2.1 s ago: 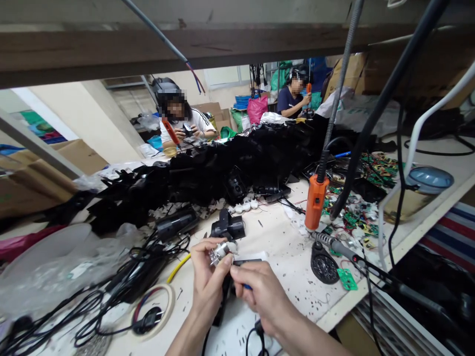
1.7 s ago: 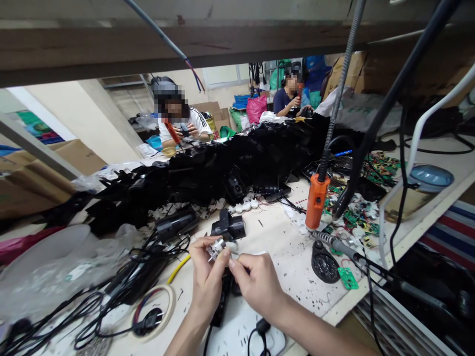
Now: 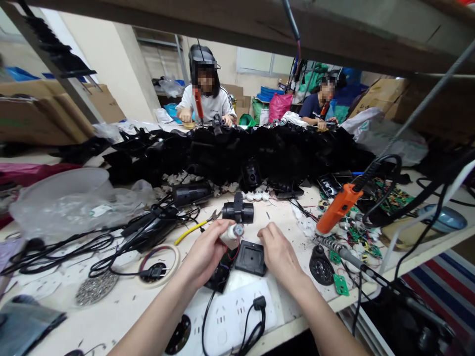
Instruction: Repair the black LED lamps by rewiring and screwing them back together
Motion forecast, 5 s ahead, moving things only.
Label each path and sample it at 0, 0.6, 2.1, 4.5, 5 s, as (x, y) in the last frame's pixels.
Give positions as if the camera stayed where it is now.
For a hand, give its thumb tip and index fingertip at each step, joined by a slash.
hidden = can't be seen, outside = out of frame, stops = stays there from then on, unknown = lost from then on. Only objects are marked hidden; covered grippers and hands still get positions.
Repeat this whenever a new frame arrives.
silver LED module with round metal plate: (232, 234) (253, 242) (251, 251) (264, 256) (264, 256)
square black lamp cover: (251, 258) (252, 262) (249, 258) (265, 265) (265, 265)
orange electric screwdriver: (338, 209) (338, 209) (338, 209) (288, 204) (333, 210)
left hand: (230, 222)/(234, 224) (248, 232)/(250, 232) (240, 265)/(243, 262) unknown
right hand: (268, 241)/(256, 240) (256, 256)/(253, 231) (261, 252)/(251, 245) (273, 210)/(277, 198) (310, 199)/(315, 195)

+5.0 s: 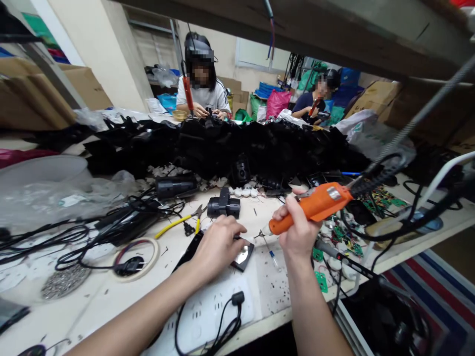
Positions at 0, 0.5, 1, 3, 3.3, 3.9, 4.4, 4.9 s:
orange electric screwdriver: (312, 208) (335, 213) (351, 214) (358, 219) (362, 220) (356, 223) (358, 223) (369, 226)
crumpled white tissue: hidden hidden hidden (271, 247) (271, 246) (265, 238) (266, 238) (253, 227)
left hand: (244, 239)/(246, 236) (256, 242)/(253, 249) (257, 244)/(262, 241) (272, 233)/(262, 237) (270, 234)/(262, 235) (265, 238)/(266, 227) (267, 233)/(264, 222) (252, 221)/(250, 218)
right hand: (290, 196)/(297, 192) (312, 197)/(319, 195) (331, 198)/(332, 196) (351, 196)/(334, 201) (352, 196)/(337, 205) (337, 199)/(329, 207) (340, 199)/(331, 206) (354, 200)/(343, 200)

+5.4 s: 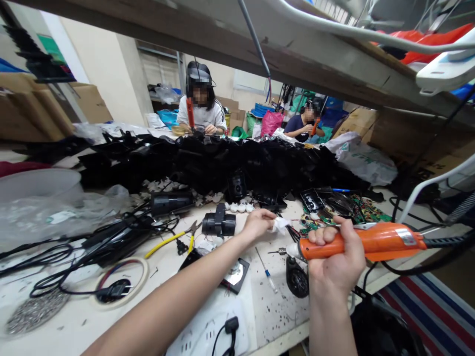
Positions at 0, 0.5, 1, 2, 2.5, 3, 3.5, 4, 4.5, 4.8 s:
square black lamp cover: (235, 276) (235, 276) (226, 272) (231, 274) (230, 274) (233, 274) (234, 274) stops
orange electric screwdriver: (360, 243) (283, 223) (242, 217) (242, 221) (238, 222) (266, 229) (266, 237) (250, 229) (244, 225) (243, 220)
left hand: (276, 216)/(275, 218) (225, 260)/(229, 252) (230, 276)/(230, 260) (234, 274)/(237, 259) (234, 271)/(234, 266) (235, 274)/(239, 261) stops
right hand: (347, 220)/(337, 221) (295, 223)/(276, 211) (261, 216)/(227, 205) (257, 216)/(226, 213) (254, 218)/(222, 217) (278, 227)/(248, 218) (289, 236)/(251, 229) (267, 224)/(232, 222) (262, 218)/(229, 221) (261, 213)/(226, 220)

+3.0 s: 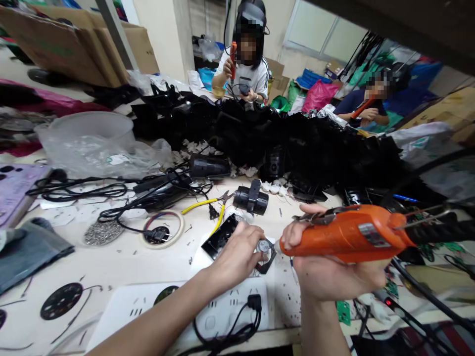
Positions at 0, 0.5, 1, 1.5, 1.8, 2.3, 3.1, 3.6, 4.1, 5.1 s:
orange electric screwdriver: (343, 235) (330, 241) (313, 226) (301, 217) (298, 210) (300, 211) (295, 202) (306, 213) (312, 217) (296, 213)
left hand: (262, 254)/(268, 244) (262, 252)/(267, 244) (263, 254)/(267, 244) (263, 252)/(265, 244) (264, 253)/(267, 241) (263, 252)/(265, 243) (262, 265)/(283, 256) (243, 244)/(246, 245) (217, 202)/(218, 200) (251, 221)/(251, 212)
right hand: (369, 240)/(311, 211) (371, 253)/(305, 223) (344, 229)/(286, 209) (334, 217)/(278, 206) (330, 209)/(273, 202) (334, 213)/(274, 203) (324, 199)/(272, 192) (339, 215)/(284, 201) (349, 225)/(291, 203) (324, 218)/(277, 203)

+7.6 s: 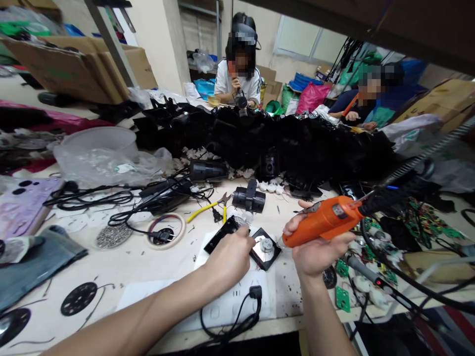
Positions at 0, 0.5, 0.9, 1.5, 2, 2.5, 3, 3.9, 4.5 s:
orange electric screwdriver: (322, 222) (321, 221) (321, 223) (321, 221) (321, 207) (333, 203) (351, 211) stops
left hand: (242, 251)/(252, 258) (239, 255)/(255, 251) (234, 258)/(253, 246) (244, 250)/(250, 254) (244, 250)/(253, 247) (245, 248)/(251, 249) (247, 251)/(252, 249) (247, 249)/(255, 255) (247, 250)/(255, 254)
right hand: (359, 234)/(302, 206) (362, 236)/(301, 207) (360, 230)/(303, 207) (359, 228)/(303, 207) (351, 217)/(304, 193) (299, 226)/(309, 221) (259, 255)/(271, 230) (261, 255)/(269, 231) (265, 243)/(266, 237)

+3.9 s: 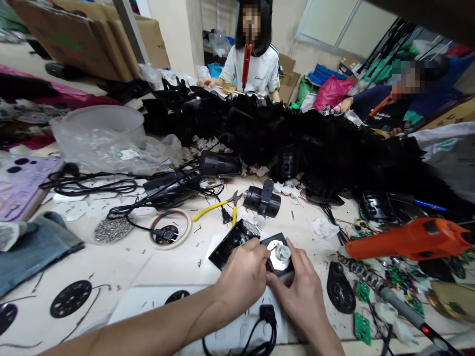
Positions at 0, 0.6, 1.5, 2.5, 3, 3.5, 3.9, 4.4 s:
orange electric screwdriver: (407, 240) (407, 240) (407, 240) (407, 240) (407, 240) (407, 240) (389, 235) (362, 242)
left hand: (259, 259)/(267, 267) (259, 261)/(267, 265) (256, 271)/(268, 269) (256, 267)/(267, 264) (250, 264)/(263, 264) stops
right hand: (273, 268)/(284, 240) (280, 256)/(280, 248) (282, 259)/(282, 250) (282, 258)/(279, 251) (355, 271)/(353, 268) (375, 292)/(401, 281) (373, 228)/(377, 234) (338, 228)/(355, 217)

